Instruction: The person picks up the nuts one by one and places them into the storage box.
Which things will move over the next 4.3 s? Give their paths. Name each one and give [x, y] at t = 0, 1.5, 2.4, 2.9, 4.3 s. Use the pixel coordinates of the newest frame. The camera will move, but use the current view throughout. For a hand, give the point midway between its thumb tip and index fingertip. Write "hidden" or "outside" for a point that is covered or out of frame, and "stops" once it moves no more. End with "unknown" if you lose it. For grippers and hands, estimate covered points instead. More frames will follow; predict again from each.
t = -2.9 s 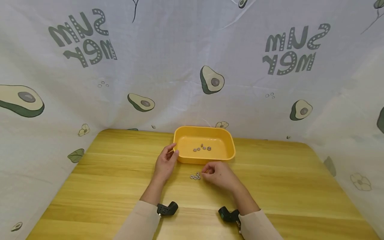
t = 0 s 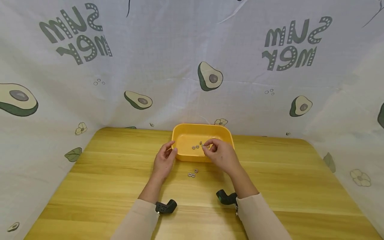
small silver hex nut: [203, 147] [196, 138] stops
right hand: [210, 149] [210, 133] [206, 152] [204, 168] [202, 176]

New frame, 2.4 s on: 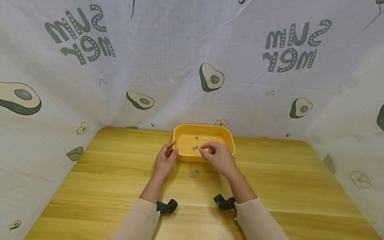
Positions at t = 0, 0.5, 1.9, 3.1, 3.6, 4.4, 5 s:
small silver hex nut: [197, 171] [197, 171] [196, 173] [199, 151] [195, 140] [192, 142] [192, 142]
right hand: [207, 152] [204, 168] [203, 176] [206, 154] [203, 142] [203, 139] [201, 147]

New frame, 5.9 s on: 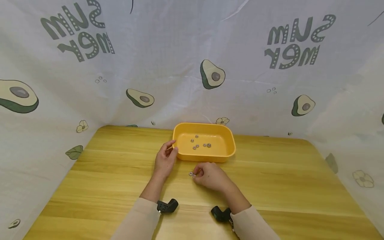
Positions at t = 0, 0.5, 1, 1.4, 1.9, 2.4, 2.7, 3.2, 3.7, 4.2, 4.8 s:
small silver hex nut: [194, 175] [195, 176] [196, 176] [198, 170] [203, 157] [201, 147] [196, 142] [192, 141] [195, 140] [199, 150] [199, 150]
right hand: [200, 179] [201, 181] [202, 180] [204, 174] [207, 161] [205, 151] [201, 144] [200, 142] [200, 143] [202, 134] [200, 148]

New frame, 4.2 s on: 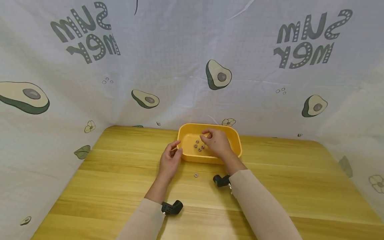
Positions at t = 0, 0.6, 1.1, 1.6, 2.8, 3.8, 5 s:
small silver hex nut: [196, 175] [196, 175] [196, 175] [196, 175] [200, 169] [209, 147] [197, 141]
right hand: [207, 136] [205, 150] [205, 170] [202, 178] [207, 173] [216, 149] [205, 142]

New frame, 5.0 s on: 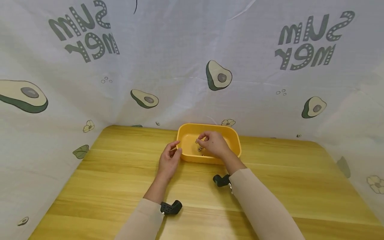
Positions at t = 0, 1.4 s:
right hand: [204, 142] [216, 138]

